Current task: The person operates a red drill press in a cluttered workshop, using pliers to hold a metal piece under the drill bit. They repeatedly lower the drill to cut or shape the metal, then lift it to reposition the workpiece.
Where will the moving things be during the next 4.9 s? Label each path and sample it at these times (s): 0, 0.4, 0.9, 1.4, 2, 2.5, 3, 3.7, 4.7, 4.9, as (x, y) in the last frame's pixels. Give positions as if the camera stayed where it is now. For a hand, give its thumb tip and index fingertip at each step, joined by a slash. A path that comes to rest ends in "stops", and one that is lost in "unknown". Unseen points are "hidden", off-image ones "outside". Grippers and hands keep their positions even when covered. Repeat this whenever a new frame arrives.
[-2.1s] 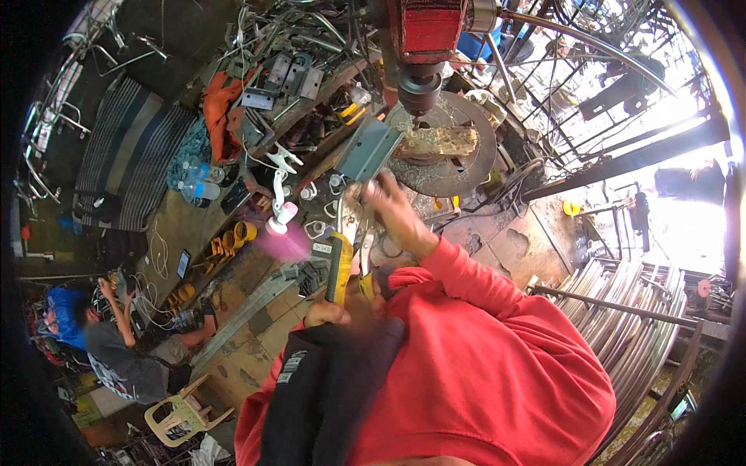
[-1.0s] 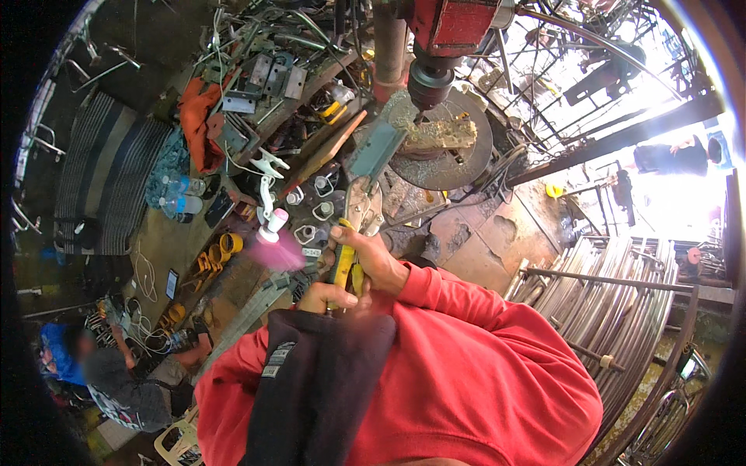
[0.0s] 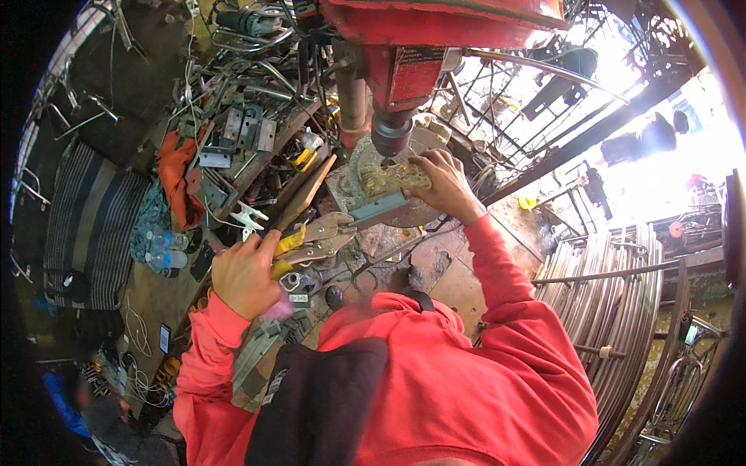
yellow-handled locking pliers: (312, 241) (320, 218) (312, 208) (314, 214) (326, 198) (329, 199) (317, 190) (329, 192) stops
gray metal angle bracket: (378, 207) (387, 189) (382, 177) (391, 176) stops
worn wooden block: (396, 178) (412, 176) (414, 180) stops
drill press feed handle: (527, 62) (527, 62) (527, 62) (527, 62) (564, 75) (545, 107) (563, 98) hidden (537, 77) (545, 80)
left hand: (268, 271)/(274, 233) (285, 244)/(289, 209) (300, 230)/(301, 192) (308, 235)/(314, 188) (308, 237)/(331, 195) (325, 251)/(333, 206) (329, 250)/(333, 207) (323, 249)/(329, 205) (320, 243)/(329, 196) (320, 242)/(329, 195)
right hand: (410, 191)/(415, 156) (425, 196)/(432, 162) (362, 129)/(345, 87) (349, 73)/(347, 8) (552, 68)/(575, 58) (538, 106)/(555, 116) (567, 111)/(579, 87) (549, 93)/(566, 91) (534, 82)/(566, 95) (541, 85)/(563, 88)

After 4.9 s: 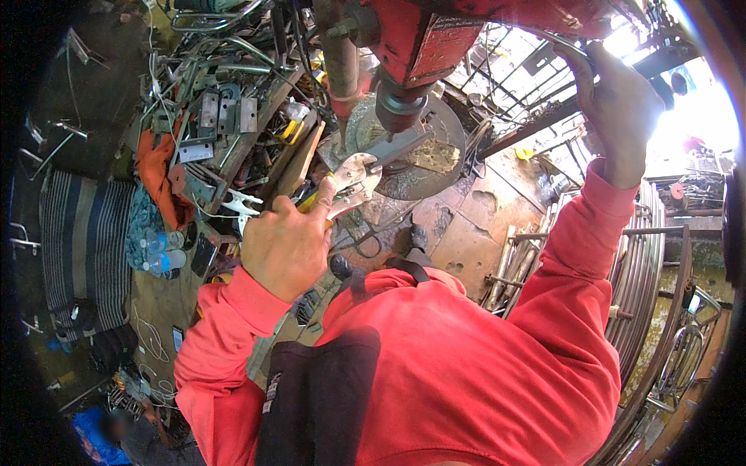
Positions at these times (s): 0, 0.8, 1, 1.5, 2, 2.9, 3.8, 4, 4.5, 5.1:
yellow-handled locking pliers: (342, 189) (342, 185) (342, 191) (345, 194) (337, 224) (337, 224) (352, 194) (385, 208) (393, 224) (371, 218)
drill press feed handle: (568, 45) (559, 60) (513, 60) (500, 56) (504, 59) (504, 59) (483, 64) (484, 61) (476, 55) (486, 61)
left hand: (327, 233)/(330, 178) (321, 236)/(326, 181) (320, 235)/(327, 180) (313, 243)/(299, 178) (507, 85)/(513, 90) (530, 116)/(530, 107) (301, 248)/(285, 212) (353, 266)/(320, 216) (365, 253)/(330, 227) (357, 251)/(329, 244)
right hand: (565, 50)/(587, 56) (542, 55)/(570, 82) (522, 81)/(535, 102) (507, 77)/(530, 99) (547, 89)/(568, 74) outside unknown

